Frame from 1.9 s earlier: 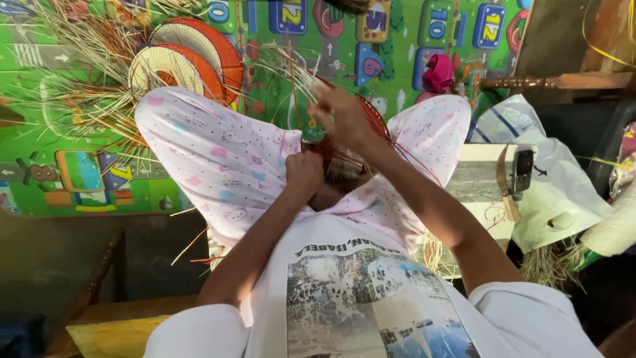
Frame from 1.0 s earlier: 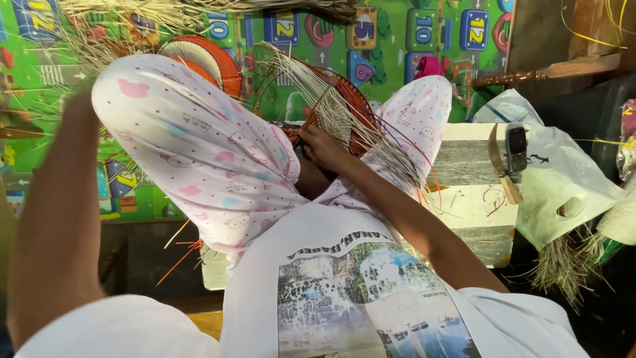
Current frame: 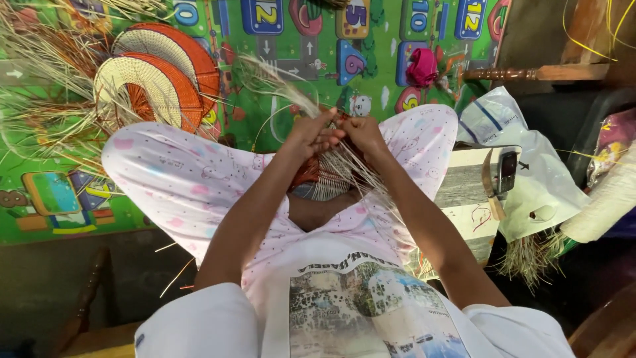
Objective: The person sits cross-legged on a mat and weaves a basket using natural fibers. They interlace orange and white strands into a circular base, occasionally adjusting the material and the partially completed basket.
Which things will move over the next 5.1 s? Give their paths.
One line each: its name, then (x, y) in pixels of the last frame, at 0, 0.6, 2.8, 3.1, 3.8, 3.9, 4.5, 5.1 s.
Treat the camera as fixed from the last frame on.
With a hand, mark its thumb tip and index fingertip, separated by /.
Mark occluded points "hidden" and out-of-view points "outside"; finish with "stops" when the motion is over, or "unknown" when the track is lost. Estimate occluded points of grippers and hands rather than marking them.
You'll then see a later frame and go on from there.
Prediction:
partly woven orange and white fan-shaped piece with loose strands: (336, 164) (339, 141) outside (631, 62) outside (635, 63) outside (550, 32)
left hand: (335, 107)/(325, 122) (273, 107)/(270, 78) (445, 184)/(423, 143) (451, 159)/(419, 167) (481, 160)/(450, 177) (475, 163)/(447, 178) (473, 150)/(448, 167) (457, 135)/(448, 156)
right hand: (344, 123)/(341, 131) (343, 147)/(349, 173) unknown

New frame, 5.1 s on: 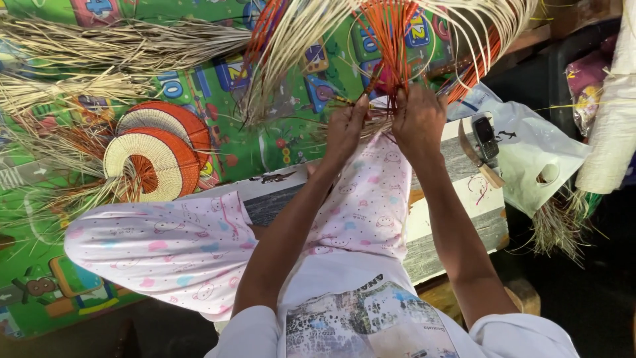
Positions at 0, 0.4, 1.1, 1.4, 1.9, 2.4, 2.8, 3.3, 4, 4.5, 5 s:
partly woven orange and white fan-shaped piece with loose strands: (393, 10) (377, 8) (374, 5) (367, 7) (376, 4) (399, 14) (389, 2) (410, 8) (426, 13) (412, 8) (387, 4)
left hand: (365, 100)/(373, 122) (355, 102)/(364, 126) (353, 103)/(362, 124) (351, 99)/(361, 122) (354, 108)/(362, 130) (369, 125)/(368, 150) (365, 111)/(372, 133) (370, 115)/(373, 132) (375, 122)/(373, 141) (375, 118)/(379, 133) (360, 112)/(369, 135)
right hand: (398, 89)/(405, 100) (386, 97)/(394, 106) (381, 102)/(387, 112) (411, 98)/(404, 93) (403, 93)/(401, 90) (440, 58)/(427, 55) (406, 82)/(418, 71) (399, 87)/(426, 56) (406, 70)/(439, 35) (391, 100)/(405, 88) (412, 99)/(415, 92)

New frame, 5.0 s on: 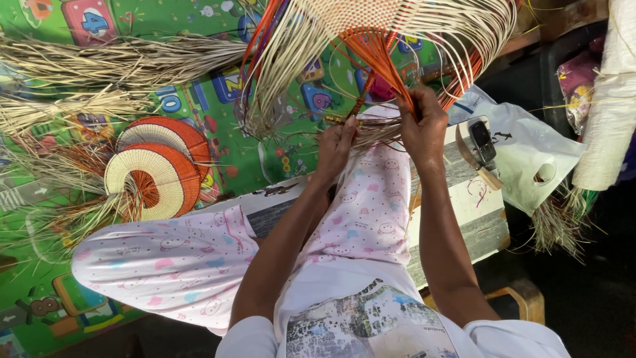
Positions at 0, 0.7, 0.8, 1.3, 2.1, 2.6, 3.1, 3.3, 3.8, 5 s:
partly woven orange and white fan-shaped piece with loose strands: (373, 14) (349, 8) (349, 7) (399, 4) outside (462, 32) (401, 1) (413, 6) outside outside
left hand: (352, 119)/(362, 141) (354, 118)/(354, 136) (365, 118)/(355, 132) (377, 114)/(376, 137) (292, 62)/(293, 72) (372, 147)/(364, 151) (336, 109)/(324, 118) (319, 112)/(305, 127) (256, 87)/(245, 103) outside
right hand: (401, 104)/(404, 97) (368, 152)/(370, 149) (343, 172)/(349, 166) (405, 115)/(415, 98) (446, 165)/(439, 167) (454, 68)/(449, 65) (459, 84)/(448, 85) (493, 77)/(529, 46) (443, 122)/(438, 108) (440, 141)/(433, 136)

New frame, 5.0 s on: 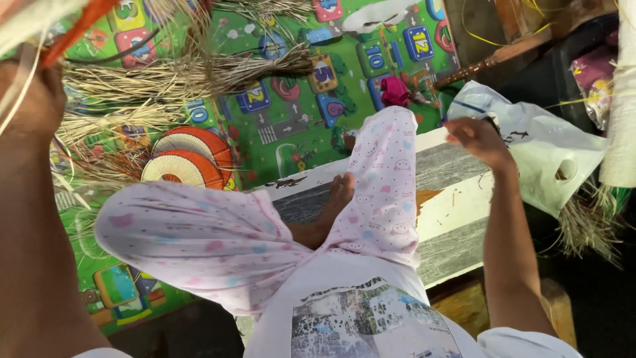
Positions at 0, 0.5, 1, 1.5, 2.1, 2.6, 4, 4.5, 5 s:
partly woven orange and white fan-shaped piece with loose strands: (89, 15) (311, 93) (289, 123) (294, 129) (295, 137) (298, 134) (296, 104) (300, 127) (303, 123)
left hand: (57, 51)/(39, 49) (179, 132)/(167, 141) (109, 199)/(88, 211) (89, 93)/(94, 80) (309, 177)/(282, 181) (261, 137)/(255, 136) outside/(312, 5) (279, 115)/(276, 113) (289, 117)/(288, 115)
right hand: (450, 130)/(444, 127) (371, 48)/(358, 62) (329, 116)/(322, 99) (331, 116)/(326, 114) (329, 121)/(325, 114) (330, 114)/(325, 104) (331, 99)/(326, 96) (323, 93)/(321, 87) (325, 92)/(322, 86)

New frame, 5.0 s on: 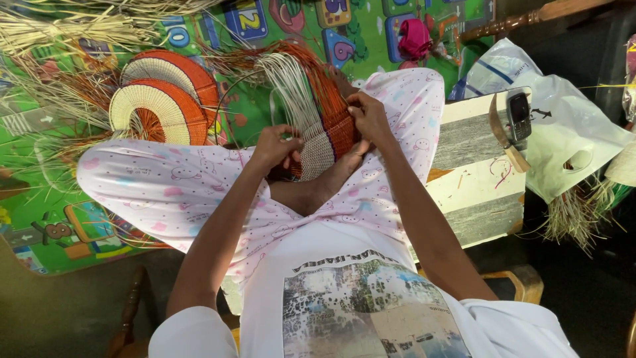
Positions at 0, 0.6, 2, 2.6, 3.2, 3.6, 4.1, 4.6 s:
partly woven orange and white fan-shaped piece with loose strands: (318, 147) (322, 147) (336, 145) (341, 158) (328, 150) (334, 154) (336, 150) (336, 148)
left hand: (302, 142)/(301, 135) (348, 120)/(340, 118) (453, 94)/(491, 0) (379, 141)/(382, 108) (340, 112)/(310, 131) (265, 21)/(267, 24) (266, 11)/(272, 22) (262, 1)/(272, 15)
right hand: (348, 107)/(346, 100) (349, 113)/(347, 100) (456, 201)/(456, 201) (495, 291)/(524, 294) (366, 112)/(367, 124) (357, 134)/(369, 152) (355, 154)/(361, 172) (325, 137)/(319, 159)

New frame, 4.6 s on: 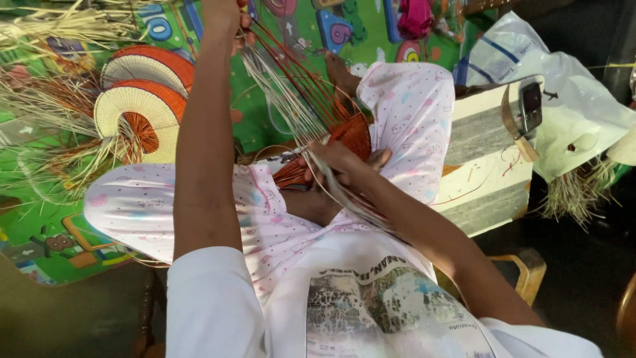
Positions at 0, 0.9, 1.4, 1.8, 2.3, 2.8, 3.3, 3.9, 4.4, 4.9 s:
partly woven orange and white fan-shaped piece with loose strands: (326, 154) (329, 152) (326, 128) (311, 128) (317, 109) (322, 114) (326, 117) (322, 120) (329, 127) (332, 125)
left hand: outside/(242, 5) (304, 88)/(304, 73) (317, 133)/(314, 123) (330, 183)/(302, 173) (337, 175)/(305, 173) (258, 150)/(256, 148) (268, 159)/(253, 164) (273, 159)/(255, 154) (273, 164)/(269, 164) (277, 160)/(275, 162)
right hand: (313, 143)/(308, 166) (345, 149)/(347, 161) (367, 94)/(360, 80) (343, 84)/(337, 78) (362, 59)/(350, 53) (363, 65)/(354, 57) (364, 67)/(355, 60) (356, 71)/(351, 68) (364, 75)/(360, 77) (367, 76)/(364, 77)

